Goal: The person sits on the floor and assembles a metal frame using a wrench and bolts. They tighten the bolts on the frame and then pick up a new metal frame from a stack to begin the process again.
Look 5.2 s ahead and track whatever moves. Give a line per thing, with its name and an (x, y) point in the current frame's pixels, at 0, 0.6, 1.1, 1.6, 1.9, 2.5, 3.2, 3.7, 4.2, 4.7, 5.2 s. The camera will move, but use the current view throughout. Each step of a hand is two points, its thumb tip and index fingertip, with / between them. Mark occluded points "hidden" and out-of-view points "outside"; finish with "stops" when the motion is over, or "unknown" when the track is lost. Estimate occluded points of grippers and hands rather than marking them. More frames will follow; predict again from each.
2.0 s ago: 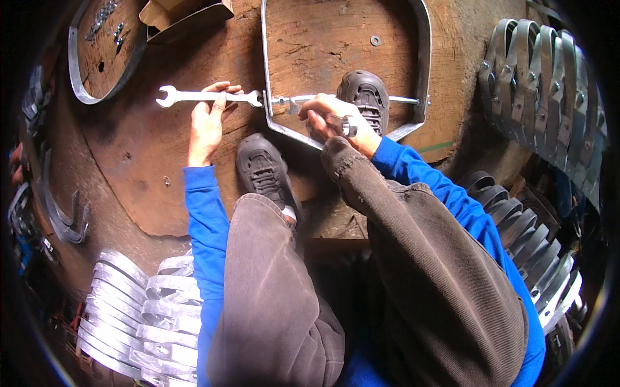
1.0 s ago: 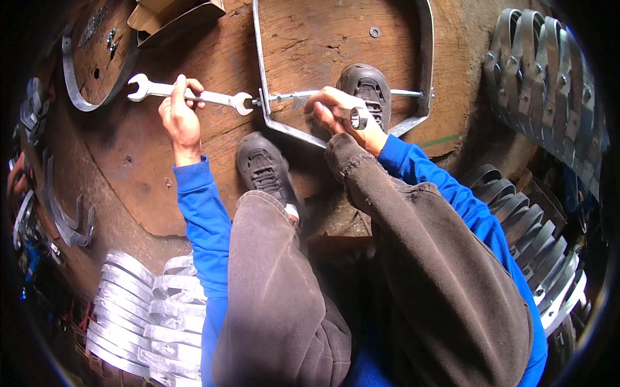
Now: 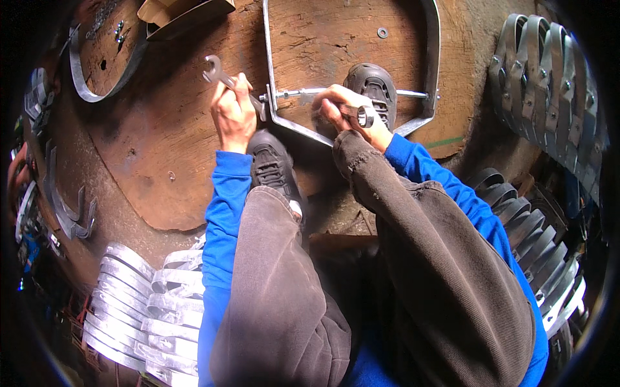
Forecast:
silver double open-end wrench: (237, 89) (236, 84) (245, 84) (244, 88) (240, 95) (240, 97) (242, 104) (252, 128) (271, 145) (271, 140) (262, 140)
combination wrench with ring end: (339, 108) (338, 109) (324, 114) (305, 131) (304, 139) (301, 147) (300, 147) (299, 135) (314, 70) (330, 62) (463, 82)
left hand: (240, 77)/(245, 90) (241, 73)/(245, 85) (254, 77)/(257, 88) (250, 75)/(263, 92) (247, 81)/(261, 94) (250, 82)/(262, 96) (250, 87)/(266, 96) (257, 105)/(268, 114) (270, 120)/(277, 117) (270, 106)/(259, 94) (266, 107)/(257, 94)
right hand: (322, 103)/(317, 105) (319, 106)/(315, 103) (314, 111)/(307, 111) (312, 151)/(295, 138) (319, 159)/(298, 153) (309, 164)/(296, 161) (308, 164)/(300, 157) (295, 145)/(291, 133) (297, 75)/(296, 71) (317, 60)/(315, 60) (469, 77)/(452, 70)

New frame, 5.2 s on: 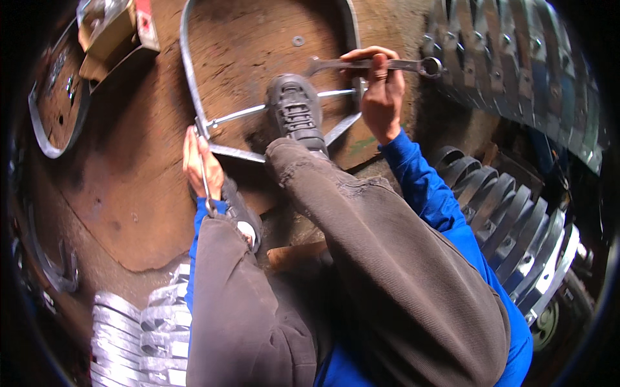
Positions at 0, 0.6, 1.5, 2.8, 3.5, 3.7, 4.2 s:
silver double open-end wrench: (202, 170) (238, 57) (329, 62) (354, 132) (355, 136) (356, 134) (327, 86)
combination wrench with ring end: (373, 65) (395, 119) (372, 132) (374, 131) (369, 60) (360, 53) (411, 97)
left hand: (200, 139)/(192, 128) (284, 44)/(279, 82) (345, 76)/(343, 72) (352, 123)/(350, 114) (348, 123)/(348, 112) (348, 124)/(349, 113) (359, 85)/(348, 97)
right hand: (377, 57)/(361, 56) (395, 123)/(391, 115) (367, 135)/(369, 127) (369, 137)/(370, 132) (367, 40)/(364, 39) (358, 22)/(354, 28) (420, 75)/(404, 82)

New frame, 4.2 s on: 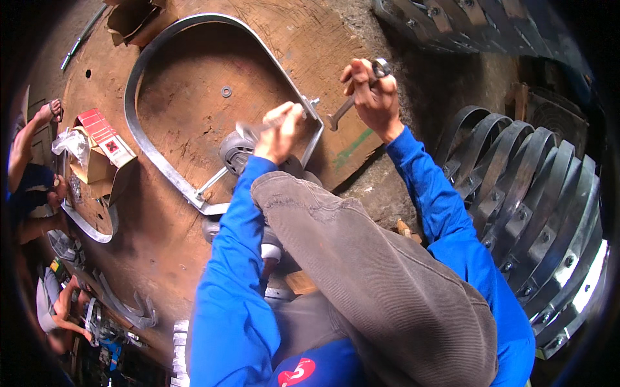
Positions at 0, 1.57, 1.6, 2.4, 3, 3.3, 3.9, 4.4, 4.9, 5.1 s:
silver double open-end wrench: (269, 124) (289, 96) (289, 95) (280, 102) (308, 146) (305, 127) (126, 210) (161, 186) (179, 163) (183, 159)
combination wrench with ring end: (356, 95) (337, 146) (336, 146) (340, 144) (334, 124) (359, 125) (332, 112) (187, 203) (200, 223) (200, 224)
left hand: (300, 105)/(300, 121) (305, 98)/(300, 96) (307, 97)/(302, 96) (255, 76)/(273, 99) (322, 149)/(324, 153) (319, 114)/(321, 130) (70, 164)/(84, 146) (118, 164)/(130, 170) (137, 134)/(151, 139) (137, 127)/(159, 133)
right hand: (352, 64)/(345, 78) (335, 162)/(335, 155) (334, 161)/(335, 155) (340, 145)/(333, 142) (323, 106)/(313, 101) (356, 113)/(343, 109) (424, 86)/(344, 98) (158, 213)/(181, 212) (197, 256)/(202, 243) (201, 260)/(205, 247)

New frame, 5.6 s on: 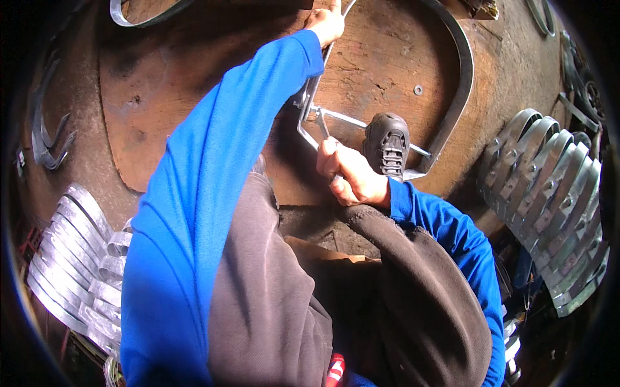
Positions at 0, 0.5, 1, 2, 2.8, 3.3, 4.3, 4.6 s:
silver double open-end wrench: (316, 68) (315, 68) (314, 69) (298, 144) stops
combination wrench with ring end: (328, 145) (323, 145) (340, 109) (352, 122) (395, 77) (388, 66) stops
left hand: outside/(328, 28) (331, 2)/(327, 30) (336, 2)/(336, 19) (312, 192)/(302, 186) stops
right hand: (325, 191)/(329, 178) (320, 183)/(324, 171) (347, 105)/(342, 104) (387, 137)/(374, 133) (439, 44)/(421, 44) (319, 122)/(328, 105) (320, 106)/(330, 97) (316, 110)/(332, 98)

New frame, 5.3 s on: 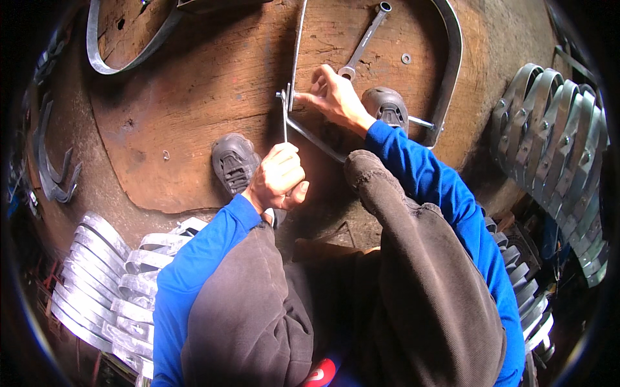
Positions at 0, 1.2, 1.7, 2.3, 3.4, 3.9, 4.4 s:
silver double open-end wrench: (285, 134) (275, 52) (280, 51) (289, 47) (272, 139) (275, 137) (283, 138)
combination wrench with ring end: (366, 40) (339, 109) (303, 146) (300, 148) (345, 59) (309, 141) (310, 124)
left hand: (305, 184)/(295, 181) outside/(281, 7) outside/(287, 6) outside/(291, 13) (286, 175)/(278, 166) (283, 170)/(279, 167) (288, 177)/(287, 174)
right hand: (300, 96)/(316, 84) (335, 112)/(327, 108) (311, 159)/(300, 151) (313, 162)/(295, 154) (344, 52)/(344, 49) (321, 158)/(304, 152) (304, 130)/(289, 115)

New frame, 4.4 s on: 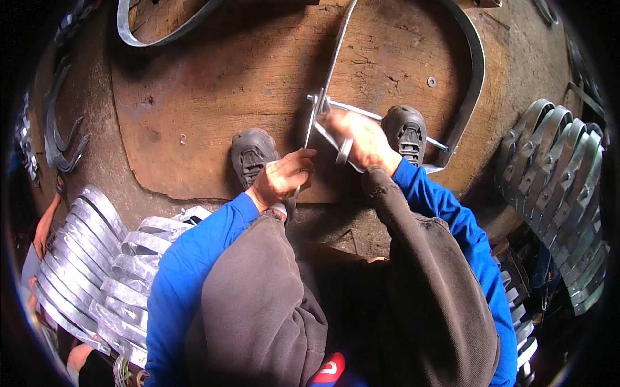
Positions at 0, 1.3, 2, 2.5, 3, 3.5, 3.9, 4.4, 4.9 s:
silver double open-end wrench: (307, 140) (275, 105) (324, 49) (330, 52) (328, 53) (330, 55) (329, 54) stops
combination wrench with ring end: (337, 131) (363, 108) (351, 86) (353, 86) (343, 83) (350, 68) (346, 57) (341, 58) (340, 59)
left hand: (306, 179)/(307, 175) (288, 99)/(277, 106) (349, 20)/(333, 34) (345, 21)/(337, 30) (341, 20)/(343, 38) (341, 10)/(345, 27) (345, 11)/(343, 39) (344, 13)/(338, 41) (330, 7)/(343, 35)
right hand: (330, 136)/(319, 118) (363, 113)/(360, 104) (348, 90)/(344, 78) (348, 60)/(353, 53) (360, 38)/(339, 59) (395, 4)/(369, 22) outside/(365, 5) outside/(362, 9) (365, 6)/(357, 13)

